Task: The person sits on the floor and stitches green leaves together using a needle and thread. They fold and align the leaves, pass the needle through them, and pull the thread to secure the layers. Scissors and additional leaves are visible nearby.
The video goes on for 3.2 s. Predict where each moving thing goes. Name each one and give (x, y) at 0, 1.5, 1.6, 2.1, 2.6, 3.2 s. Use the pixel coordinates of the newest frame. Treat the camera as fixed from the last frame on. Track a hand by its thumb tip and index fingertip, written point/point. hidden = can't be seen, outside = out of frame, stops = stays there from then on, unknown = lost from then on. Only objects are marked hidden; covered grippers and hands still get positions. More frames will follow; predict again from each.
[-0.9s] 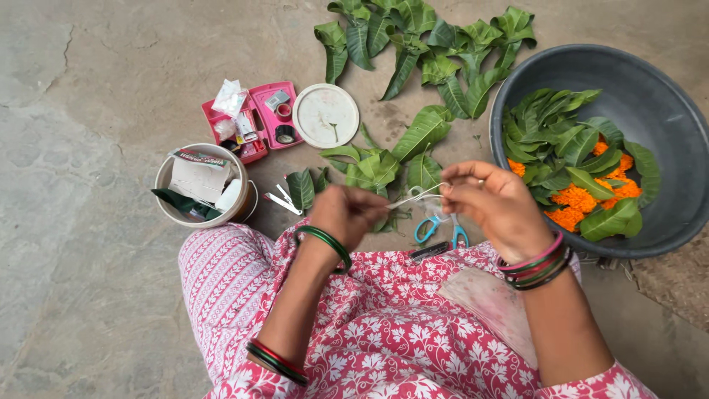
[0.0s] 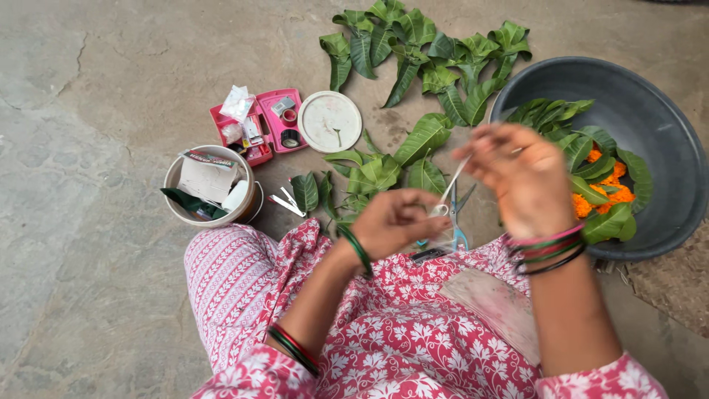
white thread: (451, 185) (409, 174) (417, 179) (398, 202) (493, 184) (466, 164)
left hand: (440, 228)/(441, 211) (410, 177)/(400, 148) (401, 182)/(392, 167) (202, 163)/(184, 145) (474, 200)/(484, 157) (279, 173)/(283, 169)
right hand: (483, 147)/(479, 137) (410, 193)/(405, 170) (429, 189)/(429, 177) (568, 147)/(568, 129) (523, 130)/(509, 103) (674, 148)/(687, 126)

